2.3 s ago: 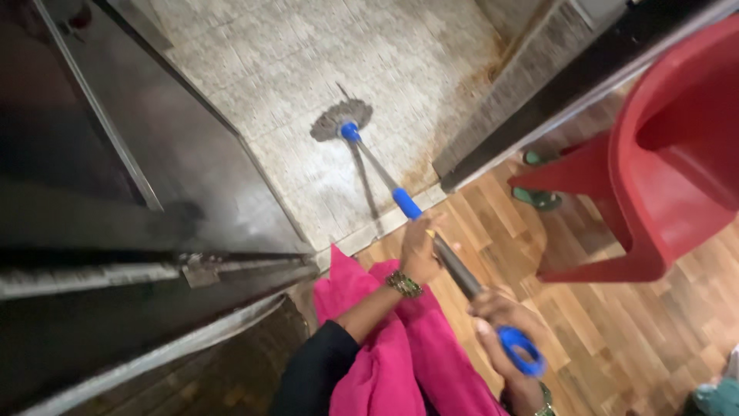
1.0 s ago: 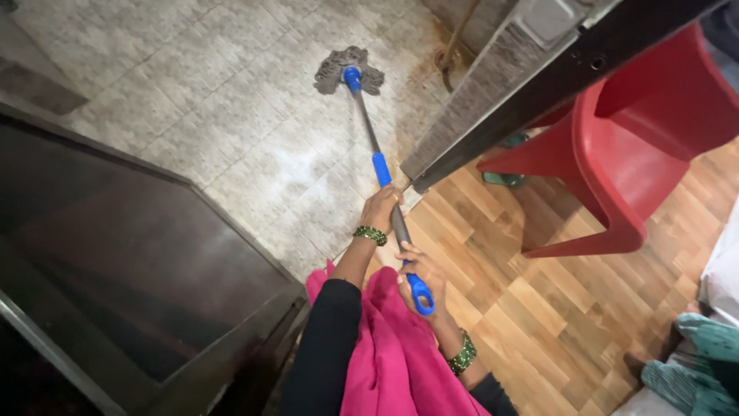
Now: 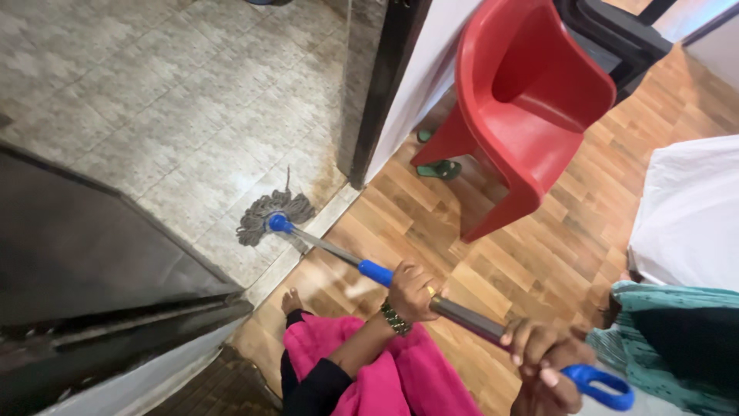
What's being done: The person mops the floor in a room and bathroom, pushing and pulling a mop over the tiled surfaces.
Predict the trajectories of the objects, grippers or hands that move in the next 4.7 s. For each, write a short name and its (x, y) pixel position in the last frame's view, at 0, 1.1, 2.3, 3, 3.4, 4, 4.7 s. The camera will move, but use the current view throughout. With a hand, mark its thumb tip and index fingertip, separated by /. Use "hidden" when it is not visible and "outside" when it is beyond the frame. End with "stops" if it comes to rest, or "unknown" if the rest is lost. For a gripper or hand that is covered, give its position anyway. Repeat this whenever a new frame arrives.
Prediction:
string mop with blue and steel handle: (375, 273) (237, 192) (310, 242) (204, 231) (228, 225) (358, 258) (296, 200)
left hand: (444, 286)/(434, 289) (278, 219)/(275, 214) (369, 245)/(363, 250) (260, 236)/(251, 239) (275, 230)/(263, 228) (399, 282)/(393, 272) (314, 241)/(313, 225)
right hand: (549, 377)/(545, 379) (283, 268)/(283, 263) (413, 303)/(413, 302) (259, 301)/(259, 295) (289, 308)/(299, 300) (478, 356)/(471, 356) (285, 284)/(296, 278)

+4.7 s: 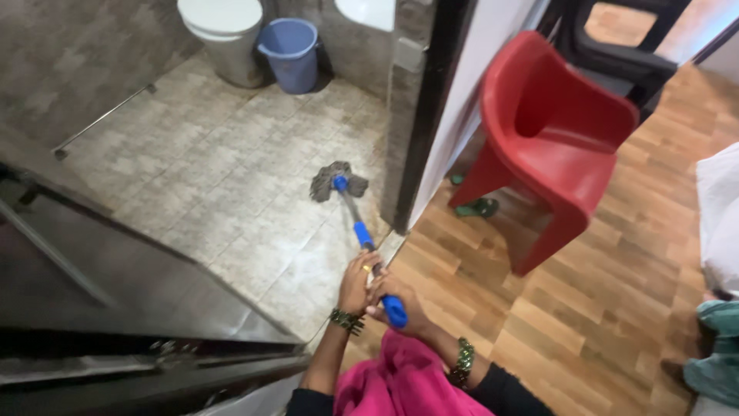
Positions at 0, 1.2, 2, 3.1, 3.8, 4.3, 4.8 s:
string mop with blue and steel handle: (363, 235) (319, 205) (339, 253) (336, 223) (325, 201) (333, 216) (329, 255)
left hand: (382, 275)/(379, 259) (348, 247)/(342, 251) (401, 312)/(395, 307) (392, 273)/(383, 272) (367, 247)/(360, 248) (368, 268)/(358, 265) (387, 307)/(375, 314)
right hand: (367, 313)/(376, 306) (326, 290)/(330, 283) (375, 330)/(385, 333) (370, 316)/(382, 309) (337, 279)/(346, 279) (335, 313)/(349, 305) (331, 364)/(351, 365)

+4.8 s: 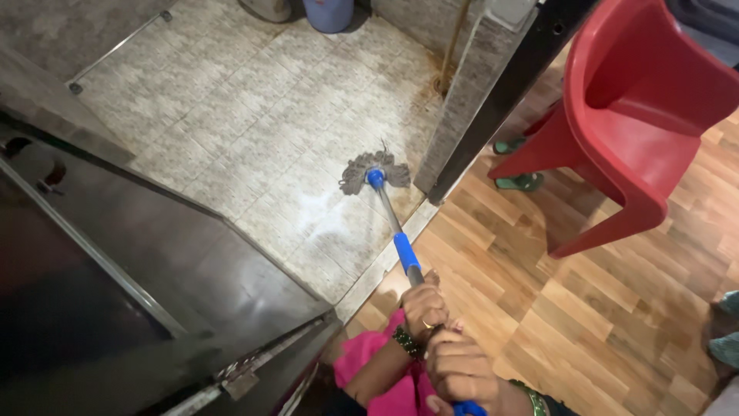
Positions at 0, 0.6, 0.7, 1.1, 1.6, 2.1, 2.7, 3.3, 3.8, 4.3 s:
string mop with blue and steel handle: (405, 252) (381, 187) (382, 188) (415, 219) (405, 179) (396, 164) (405, 197) (384, 160) (404, 181) (404, 190)
left hand: (457, 310)/(443, 314) (405, 241)/(399, 239) (406, 243)/(398, 242) (461, 279)/(444, 278) (458, 233)/(441, 237) (422, 215)/(421, 213) (492, 253)/(471, 256) (417, 211)/(414, 211) (472, 231)/(471, 221) (498, 232)/(487, 227)
right hand: (426, 387)/(446, 389) (383, 284)/(390, 281) (380, 285)/(387, 282) (426, 338)/(442, 330) (427, 270)/(443, 274) (401, 242)/(405, 239) (474, 292)/(483, 291) (393, 234)/(398, 226) (474, 251)/(468, 233) (501, 249)/(500, 247)

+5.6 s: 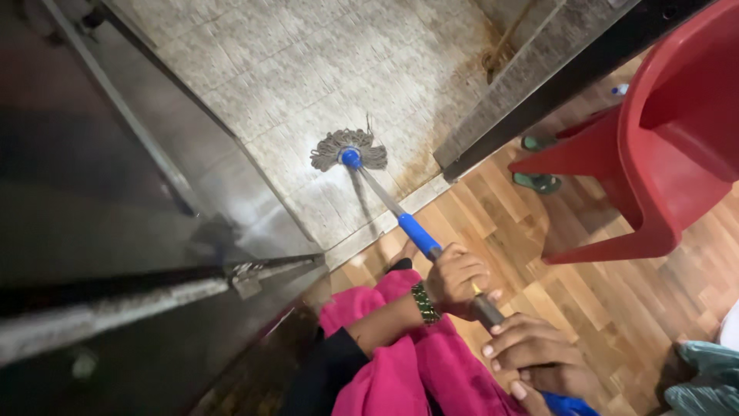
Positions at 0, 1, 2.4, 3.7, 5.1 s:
string mop with blue and steel handle: (419, 236) (387, 222) (409, 221) (366, 167) (405, 239)
left hand: (501, 289)/(484, 285) (414, 197)/(398, 198) (428, 242)/(431, 217) (404, 223)/(392, 207) (445, 285)/(437, 280)
right hand: (515, 379)/(525, 373) (500, 370)/(490, 353) (579, 390)/(527, 374) (363, 285)/(383, 278) (418, 368)/(429, 377)

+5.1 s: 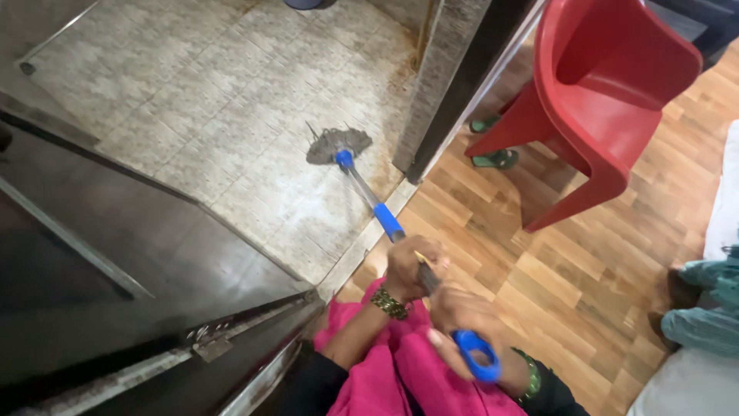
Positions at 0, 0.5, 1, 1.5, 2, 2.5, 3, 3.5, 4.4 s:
string mop with blue and steel handle: (388, 221) (385, 186) (441, 180) (477, 183) (410, 113) (379, 113) (443, 154) (492, 243) (329, 164)
left hand: (443, 257)/(433, 255) (410, 221)/(405, 214) (455, 221)/(451, 210) (523, 217)/(501, 219) (436, 154)/(429, 151) (401, 164)/(397, 154) (500, 194)/(480, 188) (592, 246)/(569, 252) (388, 180)/(376, 173)
right hand: (434, 328)/(447, 333) (401, 266)/(407, 269) (485, 277)/(484, 268) (572, 275)/(573, 267) (438, 195)/(437, 189) (395, 192)/(396, 179) (539, 230)/(532, 222) (713, 299)/(714, 289) (408, 193)/(411, 192)

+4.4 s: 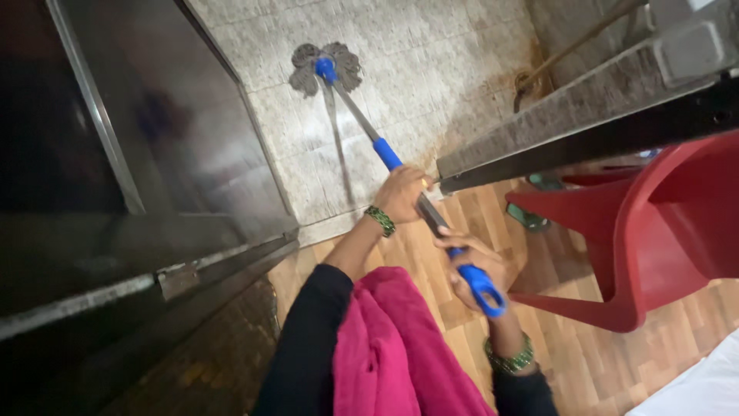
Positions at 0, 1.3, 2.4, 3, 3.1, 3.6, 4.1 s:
string mop with blue and steel handle: (388, 155) (425, 311) (298, 118) (380, 313) (392, 335) (366, 280) (288, 175)
left hand: (433, 206)/(427, 190) (481, 339)/(466, 332) (319, 158)/(325, 152) (438, 331)/(419, 330) (454, 351)/(435, 354) (423, 300)/(407, 303) (325, 217)/(320, 210)
right hand: (447, 269)/(451, 266) outside (299, 198)/(301, 188) outside outside (424, 382)/(424, 380) (311, 262)/(310, 260)

